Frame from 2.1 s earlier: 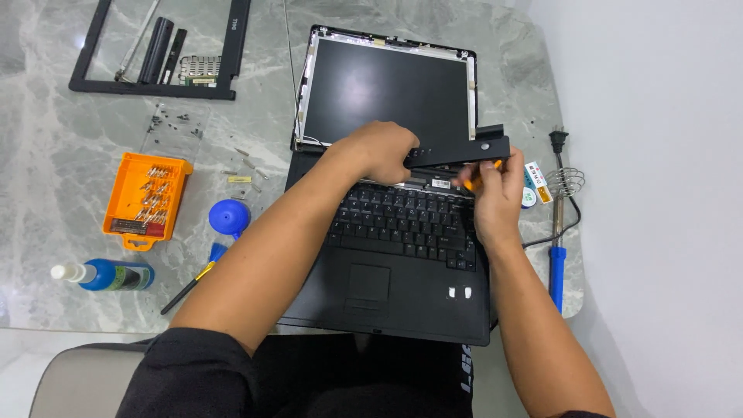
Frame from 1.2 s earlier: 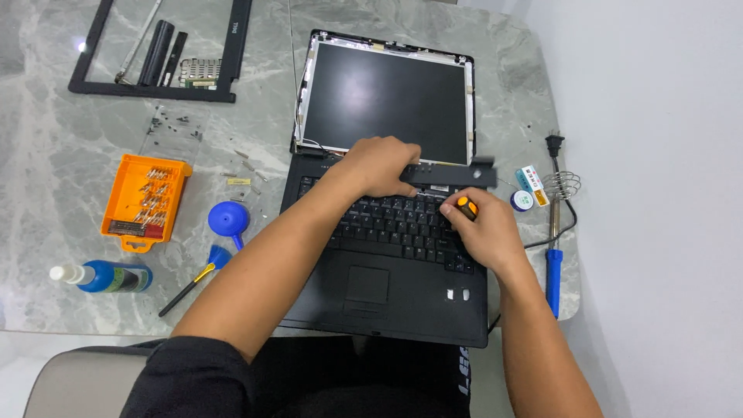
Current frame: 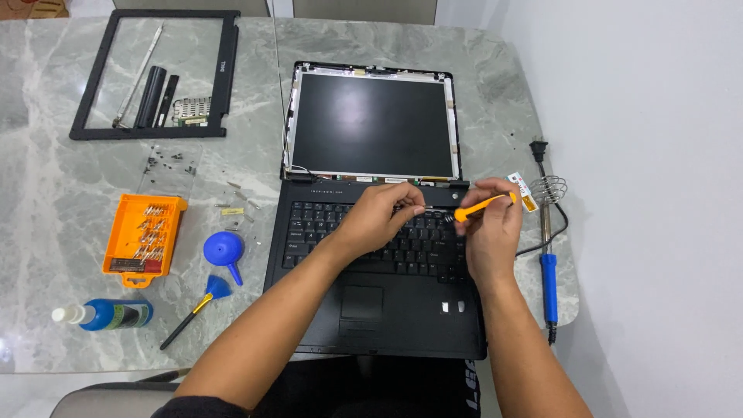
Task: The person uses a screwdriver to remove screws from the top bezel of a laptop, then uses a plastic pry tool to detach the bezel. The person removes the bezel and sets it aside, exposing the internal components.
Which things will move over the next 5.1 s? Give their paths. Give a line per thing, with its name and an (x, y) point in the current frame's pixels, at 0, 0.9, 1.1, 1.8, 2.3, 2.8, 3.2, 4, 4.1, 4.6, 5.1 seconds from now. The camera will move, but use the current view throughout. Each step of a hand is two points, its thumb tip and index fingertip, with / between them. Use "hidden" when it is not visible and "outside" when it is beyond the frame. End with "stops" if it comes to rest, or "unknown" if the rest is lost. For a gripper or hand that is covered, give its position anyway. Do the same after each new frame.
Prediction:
orange and black screwdriver: (478, 207) (462, 208) (470, 206) (536, 212) (534, 207) (456, 177) (236, 165) (134, 149) (135, 149) (136, 149) (143, 129)
left hand: (421, 207)/(422, 205) (418, 209)/(421, 205) (424, 207)/(428, 195) (420, 202)/(426, 173) (420, 204)/(427, 179) (407, 205)/(410, 183) (384, 237)/(380, 208) (347, 215)/(355, 199) (348, 215)/(356, 199) (346, 217)/(353, 208) (355, 230)/(360, 227)
right hand: (514, 196)/(482, 185) (462, 200)/(455, 196) (481, 196)/(466, 195) (528, 208)/(540, 196) (523, 205)/(541, 196) (450, 182)/(459, 166) (223, 179)/(231, 153) (128, 165)/(122, 147) (129, 168)/(122, 148) (131, 167)/(125, 149) (133, 140)/(136, 126)

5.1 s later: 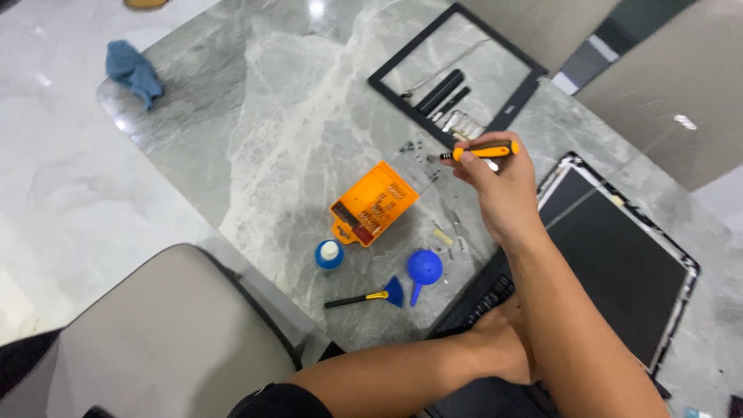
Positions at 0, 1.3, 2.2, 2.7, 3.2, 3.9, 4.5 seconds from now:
orange and black screwdriver: (481, 151) outside outside outside outside outside outside
black hinge cover strip with power button: hidden (648, 383) (644, 385) (648, 387) (668, 402) (671, 404) (665, 399)
left hand: (555, 360)/(549, 352) outside outside outside outside outside outside
right hand: (464, 152)/(477, 144) outside outside outside outside outside outside

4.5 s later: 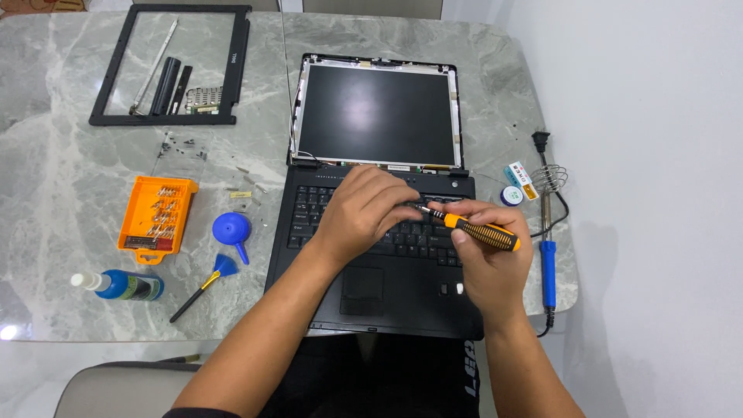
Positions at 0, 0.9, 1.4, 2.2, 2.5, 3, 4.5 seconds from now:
orange and black screwdriver: (475, 230) (540, 201) (503, 187) (493, 180) (490, 178) (487, 175) (482, 168)
left hand: (421, 211)/(418, 192) (428, 189)/(430, 165) (427, 188)/(427, 166) (429, 185)/(427, 164) (430, 185)/(428, 163) (431, 184)/(428, 164) (424, 204)/(421, 171)
right hand: (451, 227)/(471, 224) (518, 198)/(550, 191) (485, 195)/(505, 177) (479, 189)/(491, 167) (475, 187)/(487, 165) (474, 186)/(484, 164) (477, 181)/(480, 149)

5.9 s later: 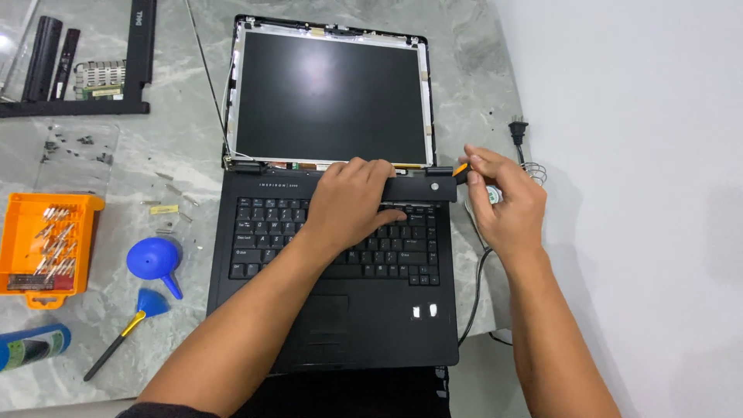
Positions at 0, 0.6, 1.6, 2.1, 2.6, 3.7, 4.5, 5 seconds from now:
orange and black screwdriver: (460, 173) (462, 182) (465, 179) (467, 177) (466, 178) (500, 200) (488, 214) (498, 221)
left hand: (392, 217)/(388, 176) (391, 202)/(386, 176) (422, 249)/(427, 206) (409, 220)/(420, 203) (414, 209)/(412, 213) (414, 280)/(425, 207) (408, 283)/(430, 206) (409, 283)/(425, 211)
right hand: (473, 168)/(470, 165) (470, 174)/(474, 175) (475, 181)/(480, 171) (475, 179)/(480, 167) (467, 183)/(474, 167) (504, 196)/(530, 190) (495, 209)/(514, 199) (515, 216)/(528, 211)

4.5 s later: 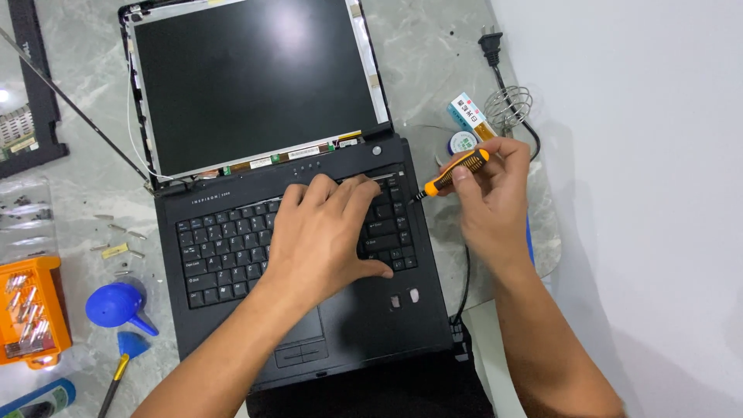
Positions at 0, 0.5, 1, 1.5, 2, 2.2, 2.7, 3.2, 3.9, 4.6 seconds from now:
orange and black screwdriver: (453, 175) (470, 178) (452, 189) (444, 210) (446, 219) (448, 224) (464, 247) (497, 238) (447, 260) (463, 242)
left hand: (375, 276)/(376, 185) (376, 275)/(374, 191) (379, 271)/(373, 195) (388, 304)/(382, 204) (392, 298)/(380, 205) (392, 299)/(380, 206) (389, 304)/(386, 202) (401, 303)/(388, 204) (395, 305)/(386, 208) (398, 305)/(382, 205)
right hand: (459, 167)/(482, 147) (489, 168)/(507, 157) (459, 186)/(484, 167) (421, 221)/(441, 188) (425, 230)/(442, 199) (427, 238)/(444, 207) (437, 250)/(465, 228) (473, 237)/(517, 226) (427, 259)/(426, 253) (453, 245)/(449, 225)

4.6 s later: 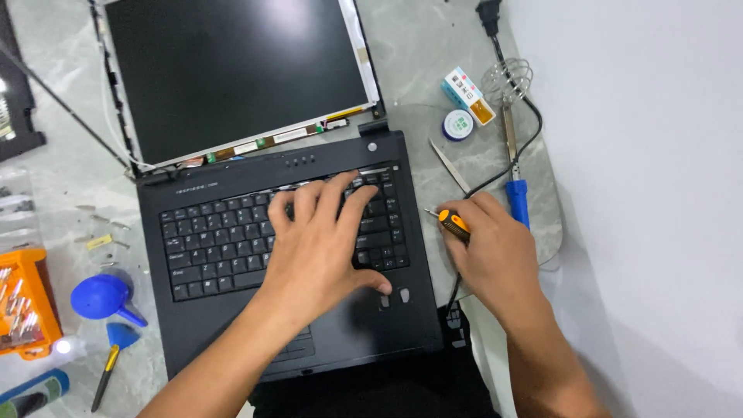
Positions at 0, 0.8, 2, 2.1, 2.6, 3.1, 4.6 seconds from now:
orange and black screwdriver: (456, 226) (420, 317) (401, 307) (399, 306) (413, 223) (421, 195) (422, 210)
black laptop with exposed screen: (274, 186) (274, 186) (274, 186) (274, 186) (274, 186) (272, 185) (317, 109)
left hand: (389, 293)/(368, 189) (374, 284)/(375, 278) (341, 303)/(341, 254) (340, 303)/(339, 254) outside/(295, 409) (284, 364)/(301, 352) (242, 318)/(242, 330)
right hand: (447, 230)/(442, 209) (404, 302)/(394, 284) (398, 295)/(398, 276) (395, 302)/(397, 277) (422, 219)/(419, 198) (423, 175)/(441, 166) outside

